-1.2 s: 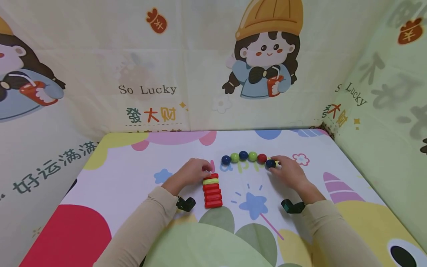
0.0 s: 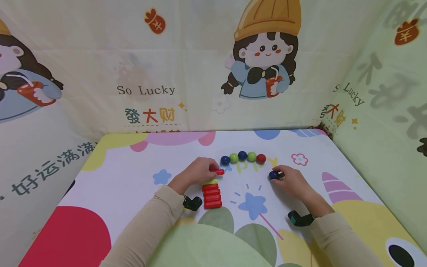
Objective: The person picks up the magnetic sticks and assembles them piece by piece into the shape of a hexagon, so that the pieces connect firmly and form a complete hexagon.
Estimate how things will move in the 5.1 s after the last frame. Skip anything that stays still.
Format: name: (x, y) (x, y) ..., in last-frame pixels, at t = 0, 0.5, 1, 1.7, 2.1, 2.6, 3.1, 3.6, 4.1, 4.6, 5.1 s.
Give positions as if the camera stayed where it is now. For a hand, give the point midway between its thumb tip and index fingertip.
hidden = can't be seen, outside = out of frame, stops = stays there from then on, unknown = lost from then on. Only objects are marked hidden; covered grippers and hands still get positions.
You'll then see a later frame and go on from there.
dark blue magnetic ball: (274, 175) (274, 177) (273, 180) (272, 181) (274, 182) (279, 183) (279, 183) (278, 183) (278, 183) stops
red magnetic stick: (218, 172) (240, 175) (255, 180) (260, 181) (263, 182) (265, 182) (266, 182) (266, 182) (266, 182) stops
left hand: (217, 175) (240, 178) (256, 182) (260, 183) (260, 182) (240, 175) (216, 178) (216, 195) (225, 171) (229, 163) (231, 168)
right hand: (274, 177) (275, 180) (273, 183) stops

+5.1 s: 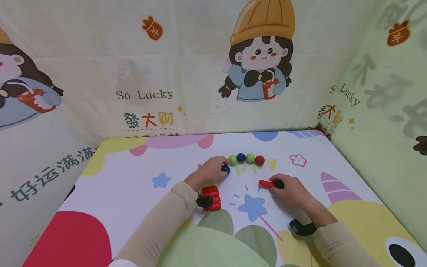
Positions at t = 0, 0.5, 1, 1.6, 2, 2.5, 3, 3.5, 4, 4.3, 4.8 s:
red magnetic stick: (267, 184) (270, 183) (269, 185) (269, 186) (270, 185) (275, 185) stops
dark blue magnetic ball: (225, 169) (246, 175) (253, 181) (256, 183) (258, 183) (262, 182) stops
red magnetic stick: (213, 208) (213, 208) (213, 208) (213, 208) (213, 208) (213, 208) (214, 207) (213, 202) (212, 197) stops
red magnetic stick: (216, 200) (216, 200) (216, 200) (216, 200) (216, 200) (216, 200) (212, 200) (212, 196) (210, 191) stops
bunch of green and red magnetic sticks: (210, 189) (210, 189) (210, 189) (210, 189) (210, 189) (211, 189) (212, 190) (211, 186) (209, 180) stops
left hand: (229, 170) (250, 178) (257, 182) (260, 185) (258, 182) (234, 187) (214, 201) (213, 196) (212, 190) (210, 196) (211, 203)

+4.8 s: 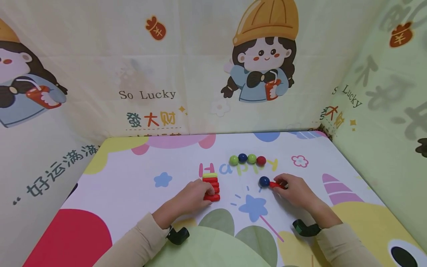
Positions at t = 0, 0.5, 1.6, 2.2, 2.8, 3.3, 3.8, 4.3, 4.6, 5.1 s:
dark blue magnetic ball: (284, 185) (284, 185) (285, 185) (285, 185) (285, 186) (285, 186) (289, 193) (292, 200) stops
dark blue magnetic ball: (264, 182) (264, 182) (265, 182) (264, 182) (265, 181) (266, 181) (271, 178) stops
red magnetic stick: (213, 198) (225, 198) (250, 179) (252, 180) (254, 180) (254, 180) (258, 178) (258, 179) (258, 179) (261, 176)
left hand: (212, 203) (225, 202) (251, 182) (253, 183) (255, 183) (256, 182) (255, 180) (243, 176) (234, 173) (225, 170)
right hand: (275, 188) (274, 188) (274, 188) (274, 188) (274, 188) (275, 188) (279, 188) (272, 180) stops

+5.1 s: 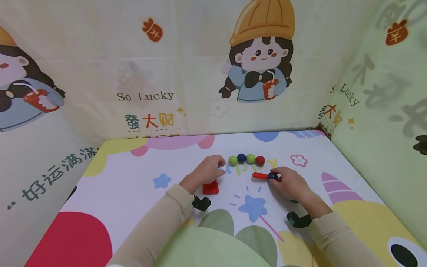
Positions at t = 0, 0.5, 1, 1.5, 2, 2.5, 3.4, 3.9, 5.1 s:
green magnetic ball: (232, 160) (232, 160) (233, 159) (232, 163) (230, 166) (241, 171) (248, 174) (249, 174) (254, 173)
left hand: (225, 170) (231, 162) (235, 159) (234, 161) (232, 167) (242, 173) (250, 176) (251, 176) (223, 178)

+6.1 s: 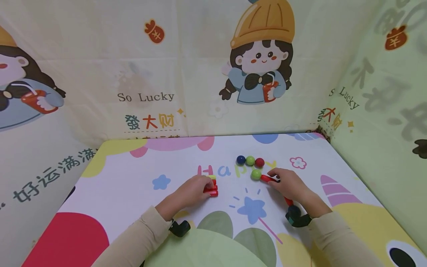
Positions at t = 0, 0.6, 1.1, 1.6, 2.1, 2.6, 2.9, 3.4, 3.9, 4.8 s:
dark blue magnetic ball: (277, 178) (277, 179) (279, 180) (279, 180) (279, 181) (279, 180) (279, 180) (282, 182) stops
red magnetic stick: (211, 193) (211, 193) (213, 194) (230, 184) (245, 178) stops
left hand: (211, 195) (209, 197) (211, 197) (230, 187) (244, 180) (245, 178) (247, 178) (247, 178) (247, 177) (242, 164)
right hand: (269, 181) (269, 183) (271, 184) (271, 184) (271, 183) (270, 183) (271, 183) (274, 183) (280, 185) (279, 186)

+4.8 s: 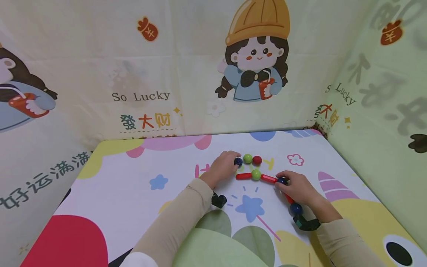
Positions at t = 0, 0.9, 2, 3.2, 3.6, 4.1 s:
dark blue magnetic ball: (296, 209) (296, 210) (298, 212) (299, 215) (299, 216) (289, 224)
red magnetic stick: (289, 197) (291, 200) (293, 201) (295, 201) (294, 201) (290, 208)
dark blue magnetic ball: (282, 181) (279, 178) (282, 178) (289, 183) (289, 188) (288, 194)
red magnetic stick: (269, 179) (268, 177) (272, 177) (276, 180) (276, 181) (277, 185)
green magnetic ball: (256, 174) (257, 173) (260, 173) (264, 174) (263, 175) (266, 177)
red magnetic stick: (244, 176) (245, 174) (249, 171) (252, 173) stops
dark blue magnetic ball: (238, 162) (235, 164) (236, 170) (239, 171) (239, 171) (242, 169)
left hand: (239, 162) (238, 165) (240, 172) stops
right hand: (277, 183) (271, 182) (274, 182) (282, 186) (290, 192) (289, 199)

